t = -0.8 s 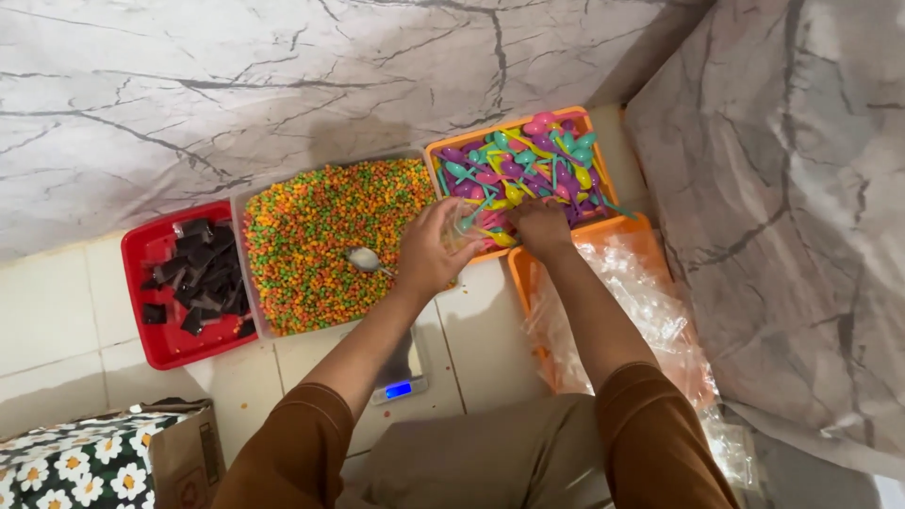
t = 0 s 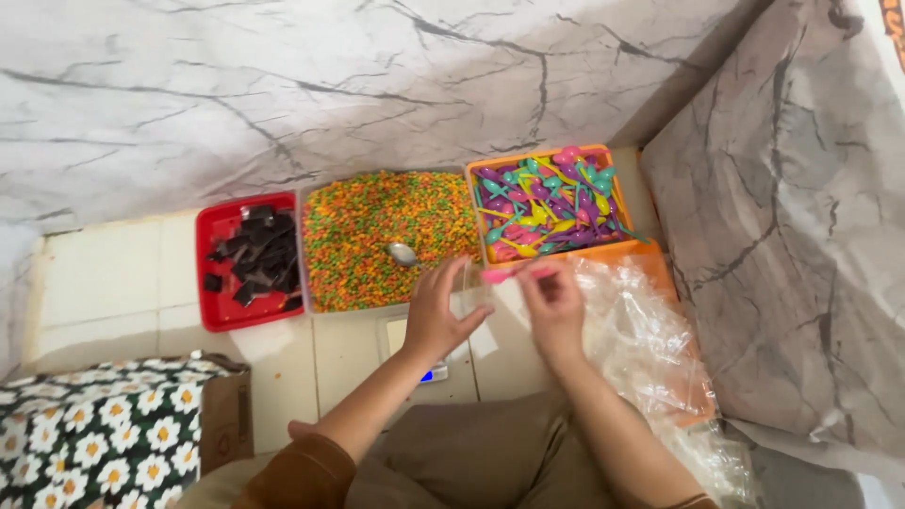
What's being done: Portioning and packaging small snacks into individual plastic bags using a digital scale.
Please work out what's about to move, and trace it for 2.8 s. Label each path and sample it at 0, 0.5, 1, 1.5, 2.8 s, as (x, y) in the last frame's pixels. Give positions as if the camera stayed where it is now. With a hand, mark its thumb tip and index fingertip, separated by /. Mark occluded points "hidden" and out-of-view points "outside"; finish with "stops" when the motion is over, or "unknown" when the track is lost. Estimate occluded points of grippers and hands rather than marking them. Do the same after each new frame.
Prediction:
small clear plastic cup: (464, 283) (330, 352) (295, 289) (295, 283) (334, 287)
metal spoon: (412, 259) (412, 259) (415, 263) (410, 249) (342, 265)
left hand: (489, 311)/(465, 256) (358, 363)/(314, 319) (322, 293)/(279, 272) (318, 287)/(279, 268) (354, 303)/(316, 267)
right hand: (516, 274)/(526, 272) (455, 341)/(452, 330) (446, 286)/(457, 280) (442, 240)/(443, 230) (366, 228)/(364, 248)

